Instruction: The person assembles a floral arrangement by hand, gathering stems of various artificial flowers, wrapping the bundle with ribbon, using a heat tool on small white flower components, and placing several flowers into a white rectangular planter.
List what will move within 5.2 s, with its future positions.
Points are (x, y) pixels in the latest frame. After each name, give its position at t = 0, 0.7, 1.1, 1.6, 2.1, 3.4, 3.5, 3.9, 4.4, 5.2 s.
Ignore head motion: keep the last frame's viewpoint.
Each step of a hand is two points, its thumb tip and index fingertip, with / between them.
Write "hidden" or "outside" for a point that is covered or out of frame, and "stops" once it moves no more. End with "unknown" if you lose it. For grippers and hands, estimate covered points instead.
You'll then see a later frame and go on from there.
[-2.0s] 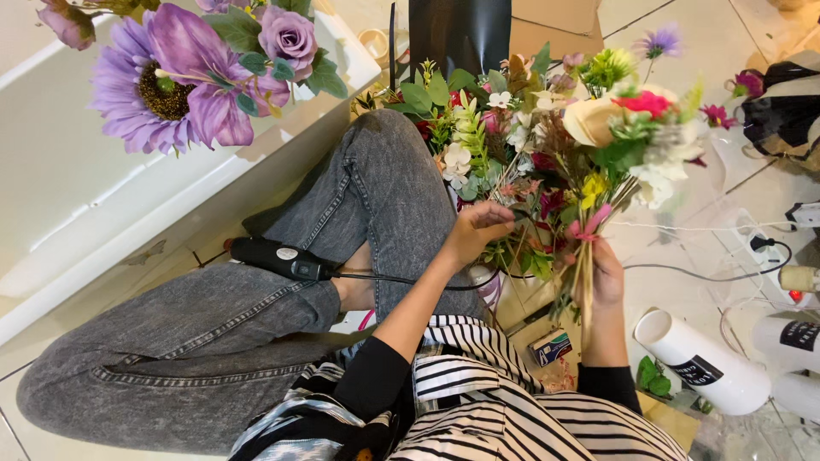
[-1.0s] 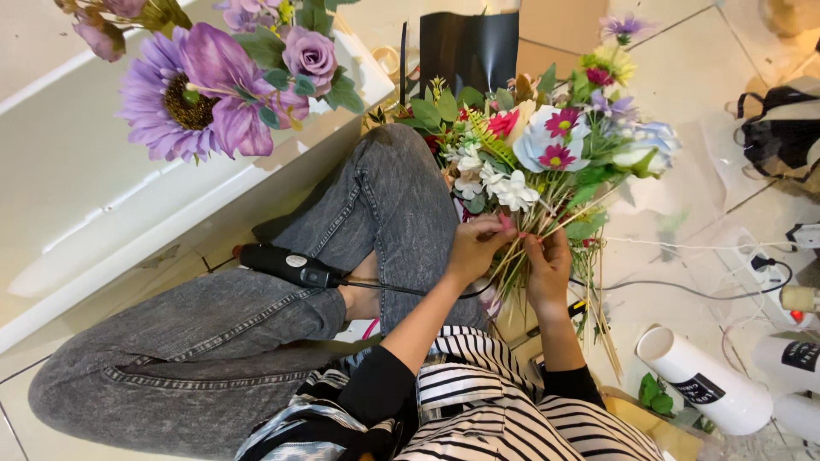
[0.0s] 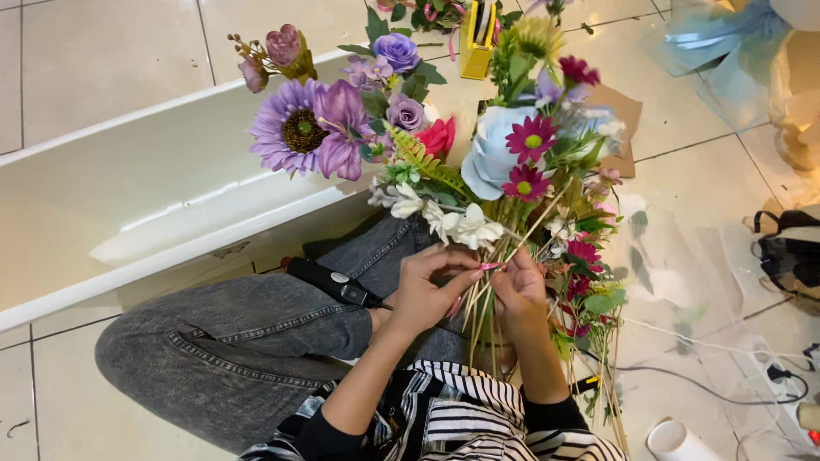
mixed artificial flower bouquet: (512, 179) (475, 183) (485, 179) (474, 208) (507, 217) (518, 196) (512, 196) (531, 203) (552, 222) (579, 215)
pink ribbon: (484, 268) (459, 263) (457, 261) (475, 293) (556, 312) (531, 279) (544, 284) (526, 281) (521, 286) (539, 279)
purple daisy sprig with feathery leaves: (553, 90) (495, 109) (501, 101) (463, 152) (530, 159) (580, 143) (569, 140) (617, 153) (642, 186) (619, 161)
pale blue flower stem with green leaves: (583, 143) (551, 150) (556, 141) (535, 171) (593, 203) (741, 267) (773, 276) (625, 263) hidden hidden
left hand: (482, 275)/(477, 264) (458, 272)/(456, 275) (441, 331)/(446, 349) (486, 265)/(487, 274) (524, 279)/(526, 277) (517, 279)/(513, 249) (514, 275)/(510, 243) (515, 289)/(514, 258) (539, 293)/(533, 289) (532, 280)/(521, 248)
right hand: (494, 268)/(502, 236) (450, 276)/(471, 236) (466, 275)/(474, 244) (467, 298)/(464, 284) (520, 297)/(516, 300) (673, 265)/(679, 262) (714, 284)/(723, 273) (596, 300)/(599, 298) (518, 298)/(545, 259) (566, 284)/(561, 276)

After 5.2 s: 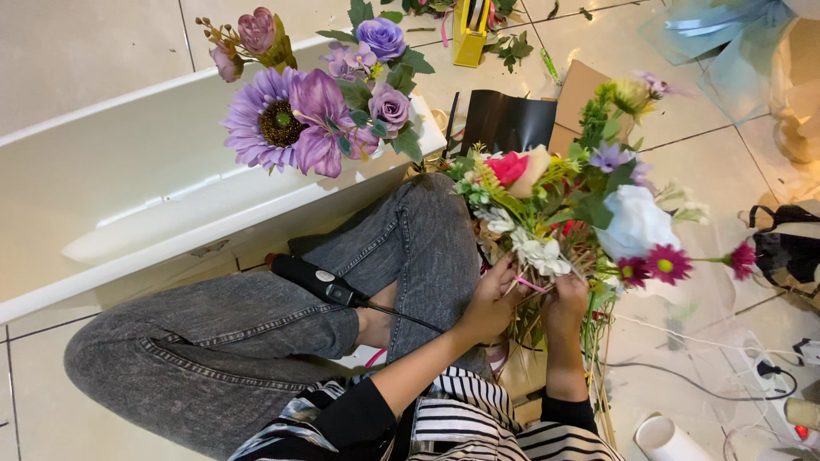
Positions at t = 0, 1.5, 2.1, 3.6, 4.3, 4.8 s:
mixed artificial flower bouquet: (570, 218) (568, 244) (574, 247) (528, 238) stops
pink ribbon: (528, 283) (533, 310) (558, 309) (493, 294) stops
purple daisy sprig with feathery leaves: (612, 160) (567, 200) (476, 160) (277, 277) (369, 292) (359, 297)
black heat gun with red nozzle: (316, 280) (316, 280) (316, 280) (390, 303) (491, 260) (449, 277)
left hand: (520, 284)/(510, 250) (547, 271)/(548, 266) (500, 222)/(501, 216) (211, 313)/(217, 279) (333, 293)/(334, 280) (348, 289)/(354, 282)
right hand: (556, 286)/(551, 278) (571, 268)/(560, 278) (604, 273)/(589, 266) (430, 339)/(409, 306) (492, 337)/(472, 314) (473, 356)/(455, 314)

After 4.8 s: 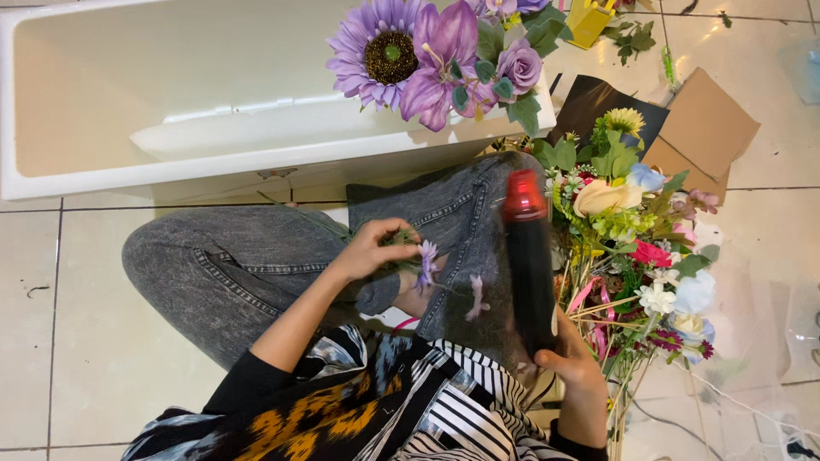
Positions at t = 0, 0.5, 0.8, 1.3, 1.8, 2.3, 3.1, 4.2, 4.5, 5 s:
purple daisy sprig with feathery leaves: (423, 260) (419, 267) (416, 247) (380, 210) (388, 219) stops
black heat gun with red nozzle: (530, 266) (544, 288) (526, 287) (490, 273) (463, 283) (469, 280) (471, 286) (453, 278) (452, 281) (462, 280)
left hand: (415, 250)/(419, 243) (412, 277)/(414, 263) (405, 239)/(415, 236) (366, 208)/(370, 194) (371, 213)/(382, 200) (370, 203)/(382, 200) (390, 219)/(389, 213) (367, 198)/(380, 198) stops
right hand: (536, 355)/(521, 306) (575, 365)/(570, 309) (564, 358)/(553, 302) (530, 342)/(520, 286) (504, 340)/(493, 292) (510, 331)/(503, 291) (518, 348)/(506, 290) (491, 327)/(486, 286) (488, 331)/(481, 287) (494, 338)/(491, 287)

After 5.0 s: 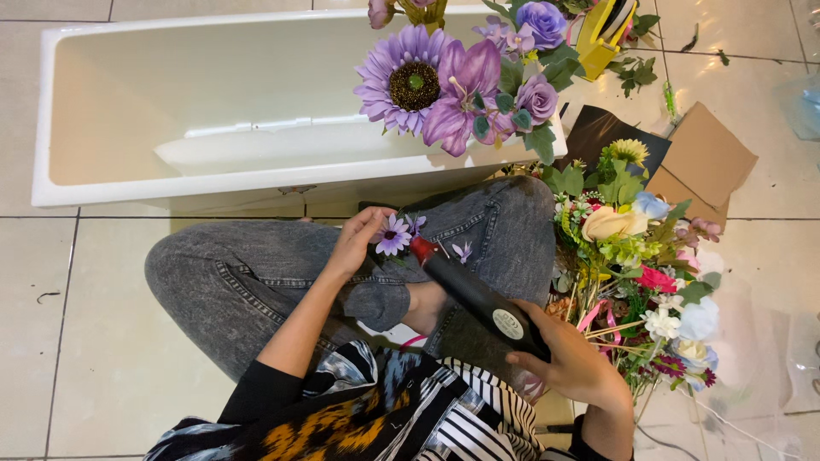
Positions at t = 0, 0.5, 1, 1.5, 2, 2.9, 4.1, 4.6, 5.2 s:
black heat gun with red nozzle: (479, 298) (513, 298) (511, 296) (506, 294) (503, 294) (482, 303) (484, 289) (490, 299) (492, 303)
left hand: (380, 212)/(396, 216) (390, 220)/(398, 226) (389, 247)/(398, 239) (394, 231)/(400, 225) (407, 231)/(414, 218) (399, 212)/(416, 218) (401, 215)/(414, 218) stops
right hand: (506, 356)/(503, 306) (542, 362)/(537, 309) (538, 356)/(536, 306) (534, 355)/(534, 301) (532, 356)/(531, 302) (513, 356)/(512, 310) (512, 342)/(511, 293) (520, 350)/(519, 301) (529, 367)/(525, 305)

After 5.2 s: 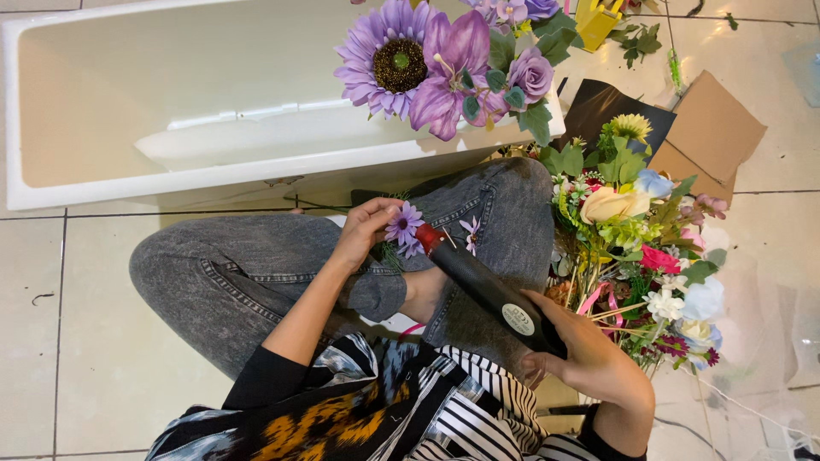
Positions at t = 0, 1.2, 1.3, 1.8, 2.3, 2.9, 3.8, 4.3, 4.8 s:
purple daisy sprig with feathery leaves: (406, 232) (399, 225) (398, 225) (418, 245) (487, 211) (380, 98) outside outside outside
black heat gun with red nozzle: (489, 291) (484, 317) (472, 303) (451, 315) (409, 286) stops
left hand: (395, 209)/(403, 206) (385, 204)/(383, 189) (381, 204)/(381, 190) (390, 209)/(390, 192) (377, 202)/(386, 179) (383, 184)/(393, 182) (342, 34)/(340, 42) (342, 10)/(338, 22) outside
right hand: (526, 358)/(522, 294) (525, 373)/(516, 316) (518, 357)/(503, 303) (438, 304)/(454, 263) (456, 223)/(446, 205) (492, 225)/(490, 162) (486, 208)/(482, 178) (489, 204)/(483, 174) outside

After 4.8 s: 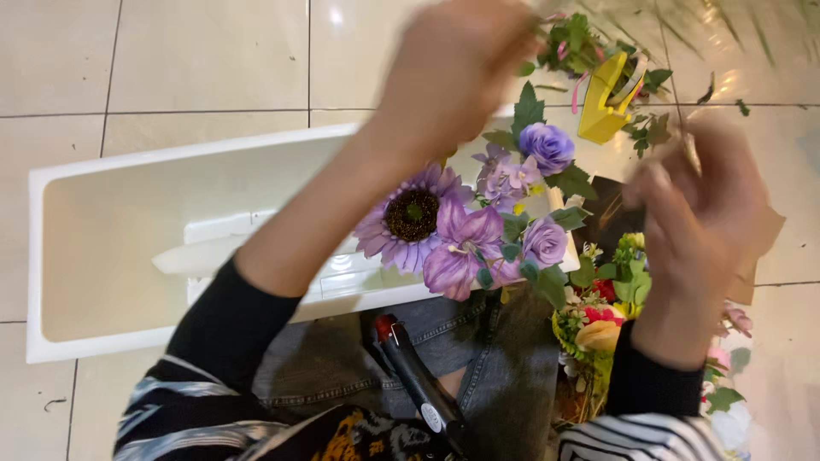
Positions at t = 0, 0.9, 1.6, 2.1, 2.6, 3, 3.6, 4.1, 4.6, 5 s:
purple daisy sprig with feathery leaves: (628, 19) (658, 25) (525, 155) (523, 130) (513, 164) (477, 160) (457, 125) (478, 132) stops
black heat gun with red nozzle: (416, 382) (416, 382) (416, 382) (416, 382) (416, 382) (416, 382) (416, 382) (416, 382) (416, 382) (411, 357)
left hand: (562, 49)/(543, 59) (510, 226)/(488, 162) (499, 259)/(481, 196) (496, 259)/(473, 195) (494, 249)/(468, 188) (492, 237)/(460, 191) (479, 225)/(448, 182) (471, 264)/(420, 176) (473, 270)/(424, 175) (402, 326)/(387, 304)
right hand: (647, 174)/(679, 147) (539, 79)/(546, 79) (530, 139)/(502, 162) (500, 133)/(480, 132) (516, 138)/(481, 151) (473, 216)/(436, 178) (468, 169)/(461, 156) (519, 234)/(545, 129) (529, 293)/(583, 215) (426, 433)/(428, 383)

